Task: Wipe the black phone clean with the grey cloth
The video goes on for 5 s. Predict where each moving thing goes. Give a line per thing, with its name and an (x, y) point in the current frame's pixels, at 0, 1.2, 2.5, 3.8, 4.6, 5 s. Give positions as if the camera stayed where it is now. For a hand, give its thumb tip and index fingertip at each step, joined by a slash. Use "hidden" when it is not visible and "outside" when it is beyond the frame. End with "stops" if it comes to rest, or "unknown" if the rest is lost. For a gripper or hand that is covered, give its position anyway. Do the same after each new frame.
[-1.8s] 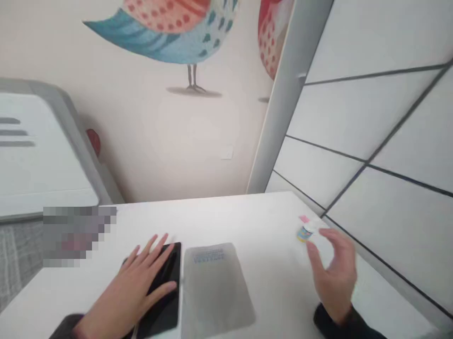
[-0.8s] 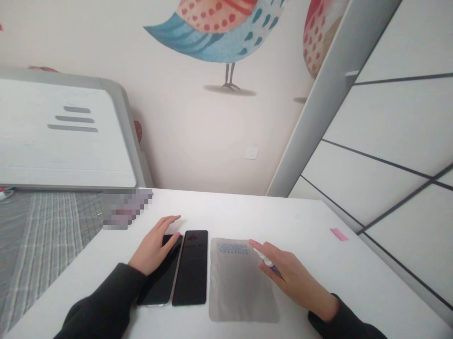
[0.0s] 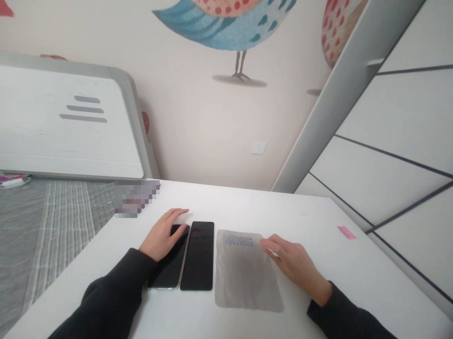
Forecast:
grey cloth: (246, 270) (247, 274) (221, 280) (221, 268) (217, 290) (224, 291)
black phone: (199, 254) (202, 257) (233, 269) (211, 304) (226, 266) (226, 263)
left hand: (186, 222)/(189, 212) (203, 299)/(212, 263) (210, 314)/(197, 271) (204, 316)/(194, 268) (193, 329)/(198, 269) (209, 314)/(221, 279)
right hand: (268, 248)/(260, 243) (247, 246)/(248, 228) (221, 326)/(208, 273) (213, 324)/(206, 261) outside/(205, 297) (240, 268)/(226, 241)

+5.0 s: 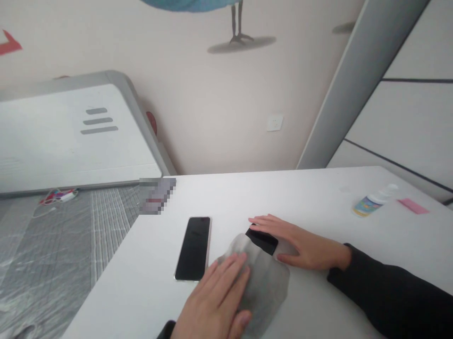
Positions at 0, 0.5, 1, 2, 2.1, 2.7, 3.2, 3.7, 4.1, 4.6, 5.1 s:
grey cloth: (255, 282) (269, 274) (244, 284) (265, 276) (264, 272) (266, 280) (244, 298) (257, 285) (264, 286) (242, 305) (269, 285)
black phone: (253, 252) (257, 255) (262, 258) hidden hidden hidden (259, 263) (272, 252) (268, 260) (261, 270) (262, 269)
left hand: (242, 306)/(250, 271) (274, 283)/(289, 249) (233, 306)/(257, 270) (267, 284)/(284, 249) (273, 277)/(285, 243) (271, 283)/(284, 248) (238, 323)/(257, 281) (259, 292)/(272, 254) (267, 295)/(282, 257) (236, 329)/(255, 285) (270, 295)/(287, 255)
right hand: (270, 258)/(250, 229) (282, 252)/(254, 221) (278, 266)/(256, 222) (277, 256)/(255, 220) (278, 253)/(256, 221) (281, 251)/(255, 224) (279, 272)/(256, 231) (280, 265)/(258, 231) (279, 265)/(256, 232) (281, 275)/(257, 235) (286, 258)/(256, 231)

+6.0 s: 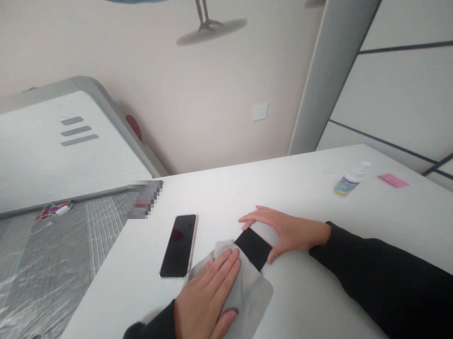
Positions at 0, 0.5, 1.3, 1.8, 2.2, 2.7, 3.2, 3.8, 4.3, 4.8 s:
grey cloth: (234, 292) (254, 277) (260, 278) (236, 293) (245, 286) (258, 277) (231, 277) (238, 265) (266, 255) (251, 264)
black phone: (246, 258) hidden hidden (246, 259) (247, 251) (245, 252) (243, 252) (252, 254) (258, 253) (265, 253)
left hand: (225, 302)/(240, 263) (261, 282)/(270, 245) (268, 298)/(273, 255) (227, 299)/(238, 267) unknown
right hand: (262, 263)/(242, 228) (270, 249)/(241, 225) (274, 257)/(245, 236) (268, 276)/(246, 234) (265, 272)/(252, 246) (260, 270)/(272, 262) (257, 269)/(252, 260) (255, 268)/(260, 266) unknown

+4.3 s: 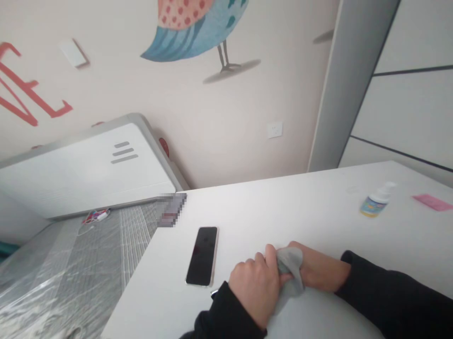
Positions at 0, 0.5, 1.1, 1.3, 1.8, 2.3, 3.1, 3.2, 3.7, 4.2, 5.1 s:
grey cloth: (287, 273) (272, 279) (283, 277) (277, 276) (260, 286) (278, 273) (285, 275) (273, 273) (262, 282) (254, 281) (251, 283)
black phone: (279, 269) (286, 269) (277, 270) (274, 271) (268, 271) hidden hidden hidden (267, 270) (260, 271) (254, 273)
left hand: (283, 280)/(266, 259) (272, 301)/(261, 276) (272, 264)/(268, 266) (268, 269)/(262, 270) (245, 285)/(244, 290) (262, 272)/(259, 269) (270, 268)/(265, 270) (258, 272)/(255, 274) (247, 278)/(249, 283) (242, 274)/(238, 279) (242, 275)/(235, 287)

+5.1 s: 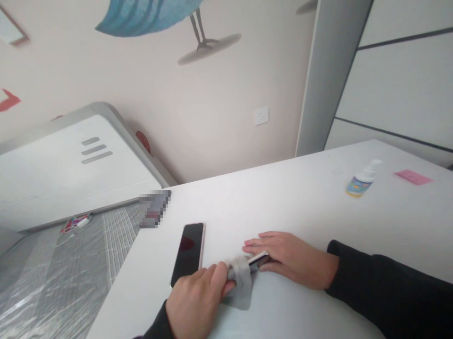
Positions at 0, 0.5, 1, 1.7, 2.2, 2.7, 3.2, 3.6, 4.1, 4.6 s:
grey cloth: (239, 282) (279, 270) (224, 293) (241, 279) (252, 273) (270, 262) (228, 247) (237, 238) (240, 238) (240, 220)
black phone: (243, 268) (241, 272) (238, 276) (248, 269) (246, 272) (270, 261) (249, 253) (253, 264) (252, 267) (257, 253)
left hand: (228, 275)/(222, 287) (264, 261)/(260, 256) (215, 296)/(205, 307) (229, 281)/(223, 291) unknown
right hand: (256, 269)/(241, 253) (261, 267)/(241, 261) (253, 274)/(239, 256) (256, 272)/(241, 256) (250, 277)/(248, 269) (237, 277)/(246, 282) (238, 267)/(241, 262) (242, 276)/(243, 266) (240, 282)/(242, 269) (246, 251)/(243, 247)

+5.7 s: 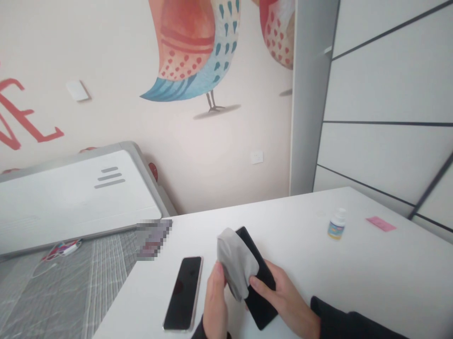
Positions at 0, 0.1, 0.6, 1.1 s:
left hand: (216, 260)/(225, 252) (215, 247)/(222, 243) (238, 267)/(243, 265) (228, 240)/(231, 238)
right hand: (247, 275)/(240, 269) (245, 277)/(237, 273) (262, 265)/(244, 261) (263, 263)/(247, 256)

